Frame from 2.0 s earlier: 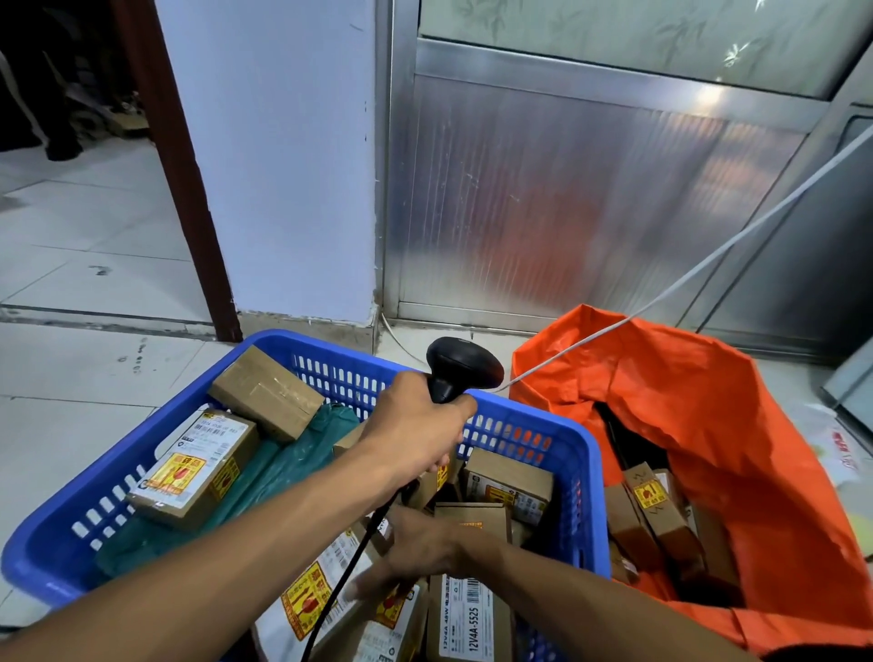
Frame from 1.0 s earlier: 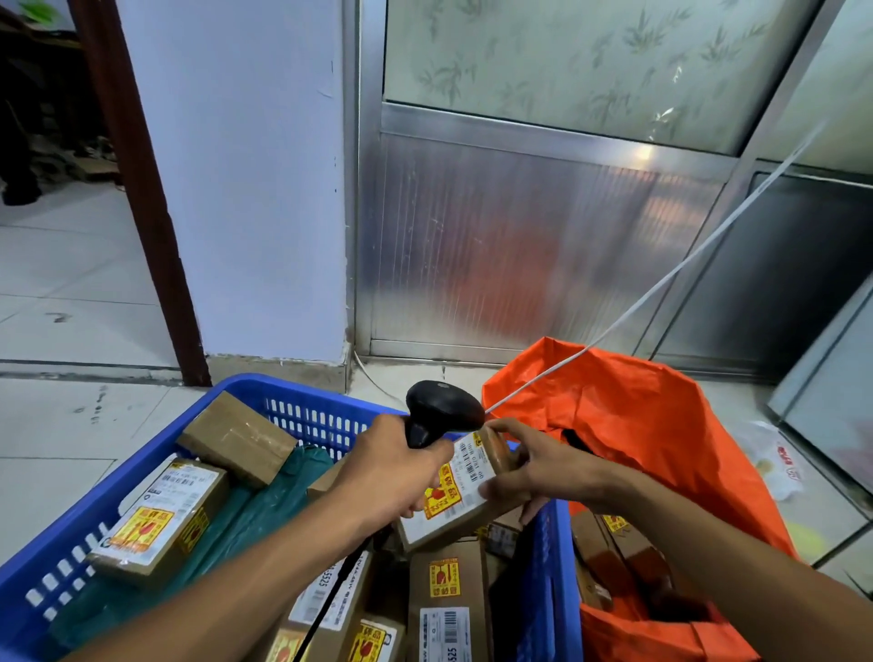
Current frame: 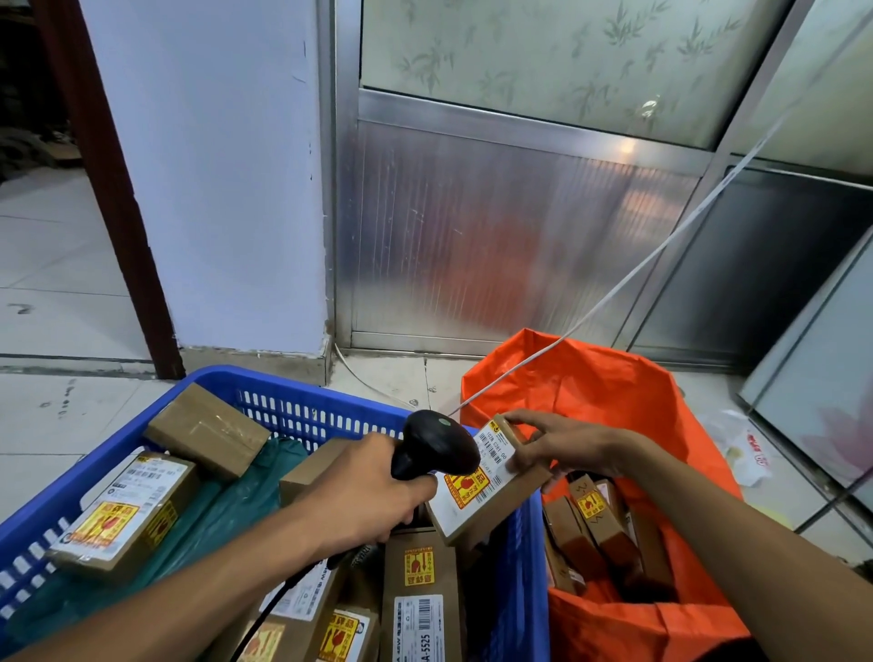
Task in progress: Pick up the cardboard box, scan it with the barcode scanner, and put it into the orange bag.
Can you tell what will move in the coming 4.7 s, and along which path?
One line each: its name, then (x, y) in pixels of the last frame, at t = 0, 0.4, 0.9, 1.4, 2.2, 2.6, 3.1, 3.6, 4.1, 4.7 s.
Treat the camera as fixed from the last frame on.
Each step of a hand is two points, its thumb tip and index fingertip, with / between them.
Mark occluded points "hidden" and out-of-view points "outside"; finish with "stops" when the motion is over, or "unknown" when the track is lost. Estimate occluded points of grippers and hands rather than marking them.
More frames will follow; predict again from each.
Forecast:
black barcode scanner: (436, 445) (437, 446) (434, 444) (435, 449) (439, 447) (441, 448) (433, 441) (420, 434) (425, 436) (429, 436)
small cardboard box with shipping label: (484, 480) (483, 485) (521, 414) (608, 463) (604, 484) (593, 489) (579, 480) (563, 469) stops
flat cardboard box labeled 12V4A-5525: (421, 601) (421, 601) (421, 601) (421, 601) (421, 601) (421, 601) (421, 601) (421, 601) outside (424, 630)
left hand: (431, 475)/(419, 489) (432, 475)/(419, 491) (429, 476)/(421, 490) (431, 481)/(422, 489) (436, 473)/(426, 481) (437, 476)/(429, 490) (429, 470)/(418, 483) (417, 463)/(405, 482) (420, 468)/(406, 481) (423, 470)/(410, 489)
right hand: (510, 467)/(494, 421) (509, 472)/(492, 428) (549, 418)/(553, 396) (611, 456)/(627, 464) (602, 490)/(631, 480) (606, 493)/(610, 499) (525, 413)/(515, 412) (447, 561)/(442, 509) (423, 607)/(438, 555) (447, 581)/(458, 571)

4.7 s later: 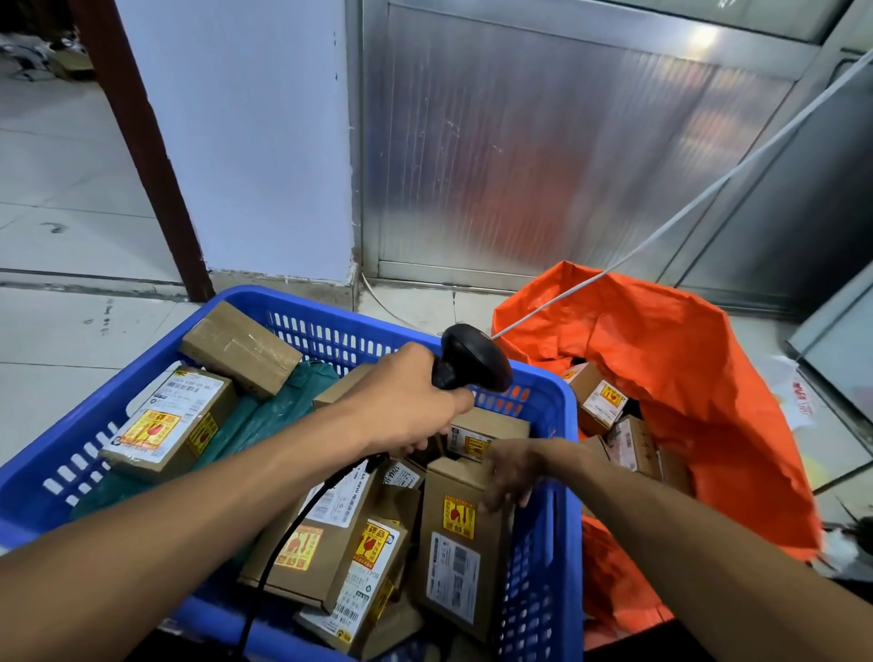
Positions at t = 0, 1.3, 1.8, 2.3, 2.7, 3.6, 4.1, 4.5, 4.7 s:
black barcode scanner: (472, 359) (468, 363) (470, 362) (481, 361) (475, 347) (433, 327) stops
flat cardboard box labeled 12V4A-5525: (461, 546) (553, 359) (546, 369) (546, 377) (546, 369) (511, 345) (629, 343) (659, 404) (643, 417)
left hand: (464, 393)/(451, 412) (464, 393)/(451, 409) (465, 393)/(451, 405) (477, 393)/(462, 416) (487, 385)/(472, 405) (458, 361)/(453, 378) stops
right hand: (478, 502)/(488, 494) (614, 321)/(603, 339) (605, 332)/(595, 348) (606, 339)/(598, 355) (599, 349)/(595, 361) (576, 357)/(564, 354) (669, 379)/(662, 369) (684, 423)/(678, 422) (666, 435)/(666, 438)

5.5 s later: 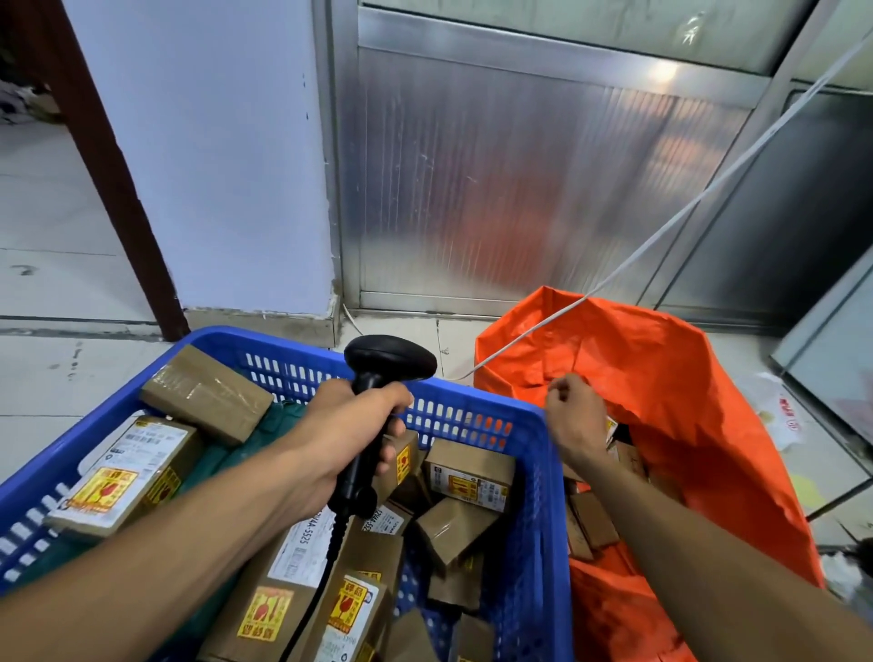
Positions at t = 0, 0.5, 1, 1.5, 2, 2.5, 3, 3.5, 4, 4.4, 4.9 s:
black barcode scanner: (387, 362) (366, 347) (367, 343) (375, 337) (391, 350) (416, 372) (420, 379) (423, 382) (424, 385) (425, 390) (426, 399)
flat cardboard box labeled 12V4A-5525: (598, 463) (582, 470) stops
small cardboard box with yellow stickers: (397, 461) (397, 461) (405, 444) (413, 426) (470, 387) (484, 391) (482, 403) (486, 407) (522, 369) (588, 365) (624, 441)
left hand: (410, 400)/(407, 416) (391, 383)/(385, 397) (393, 378)/(389, 399) (392, 372)/(387, 399) (396, 383)/(381, 412) (418, 402)/(405, 421) (421, 409)/(409, 429) (422, 416)/(407, 435) (422, 417)/(412, 441) (425, 424)/(413, 446) (422, 433)/(406, 456)
right hand: (558, 392)/(549, 392) (362, 518)/(348, 457) (370, 486)/(367, 445) (419, 376)/(439, 387) (506, 346)/(503, 360) (519, 350)/(511, 357) (514, 362)/(508, 369) (516, 366)/(511, 376) (561, 346)/(558, 352) (626, 354)/(630, 360) (642, 418)/(657, 423)

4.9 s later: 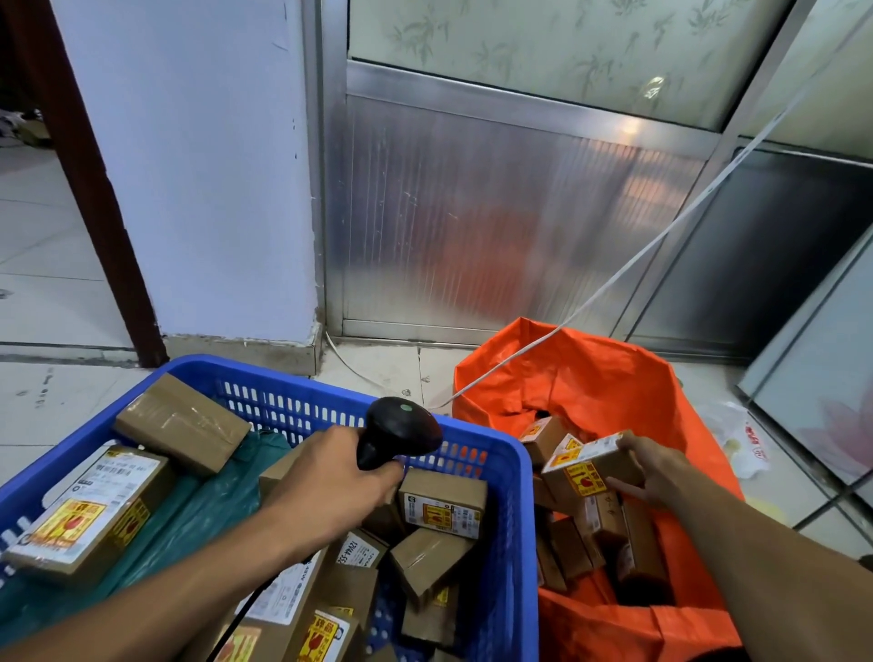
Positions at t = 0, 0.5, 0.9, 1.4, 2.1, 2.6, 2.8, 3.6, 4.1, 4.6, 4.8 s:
black barcode scanner: (398, 430) (410, 437) (407, 439) (404, 436) (377, 425) (373, 407) (371, 403) (384, 405) stops
small cardboard box with yellow stickers: (592, 470) (594, 473) (581, 468) (565, 483) stops
cardboard box with shipping label and yellow stickers: (325, 637) (325, 637) (325, 637) (325, 637) (325, 637) (325, 637) outside (316, 658) (367, 522) (443, 414) (455, 404)
left hand: (394, 463)/(378, 486) (406, 464)/(393, 474) (405, 466)/(395, 471) (400, 466)/(390, 476) (372, 458)/(359, 479) (369, 441)/(361, 457) (367, 438)/(359, 455) (381, 439)/(373, 451) (380, 434)/(375, 447) (383, 433)/(375, 443) (381, 436)/(373, 451)
right hand: (609, 447)/(624, 452) (619, 459)/(615, 466) (614, 462)/(603, 471) (594, 444)/(582, 448) (433, 475)/(429, 493) (331, 640)/(345, 618) (313, 654)/(348, 614) (355, 603)/(369, 557) (419, 497)/(432, 451) (477, 432)/(498, 382) (484, 425)/(506, 375)

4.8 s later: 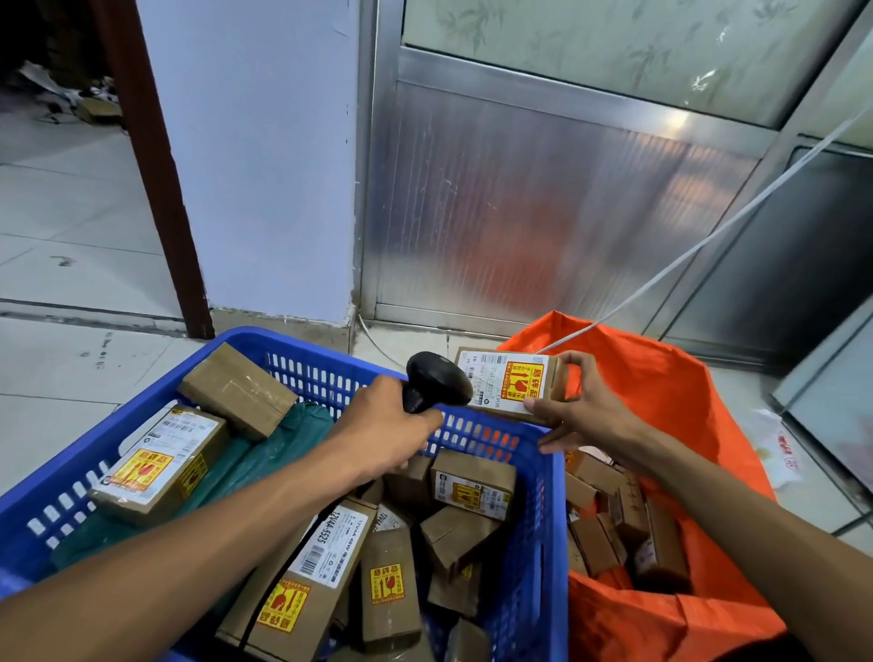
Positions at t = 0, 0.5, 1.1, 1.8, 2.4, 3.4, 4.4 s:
black barcode scanner: (436, 381) (418, 360) (423, 365) (423, 368) (422, 370) (435, 379) (436, 379)
cardboard box with shipping label and yellow stickers: (509, 384) (499, 374) (485, 380) (502, 374) (622, 399) (640, 491) (613, 486)
left hand: (433, 410)/(424, 423) (423, 393)/(419, 417) (430, 394)/(425, 420) (429, 399)/(425, 422) (426, 403)/(422, 425) (435, 408)/(430, 434) (435, 411)/(431, 435)
right hand: (527, 408)/(549, 362) (514, 408)/(539, 357) (500, 408)/(521, 356) (518, 402)/(541, 356) (619, 417)/(662, 396) (634, 501)/(661, 466) (598, 487)/(605, 452)

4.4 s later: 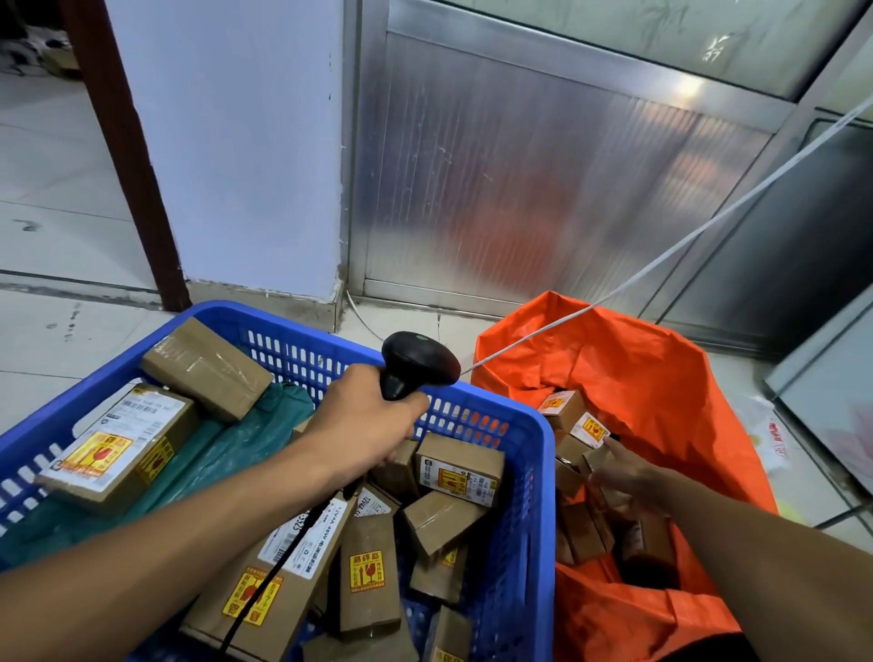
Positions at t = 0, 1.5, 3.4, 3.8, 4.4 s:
black barcode scanner: (417, 363) (413, 358) (400, 345) (402, 342) (409, 341)
cardboard box with shipping label and yellow stickers: (611, 489) (562, 580) stops
flat cardboard box labeled 12V4A-5525: (273, 569) (273, 569) hidden (285, 563) (355, 537)
left hand: (416, 398)/(409, 426) (413, 395)/(404, 421) (400, 380)/(396, 403) (403, 377)/(397, 401) (409, 378)/(401, 400)
right hand: (588, 477)/(597, 440) (572, 413)/(564, 425) unknown

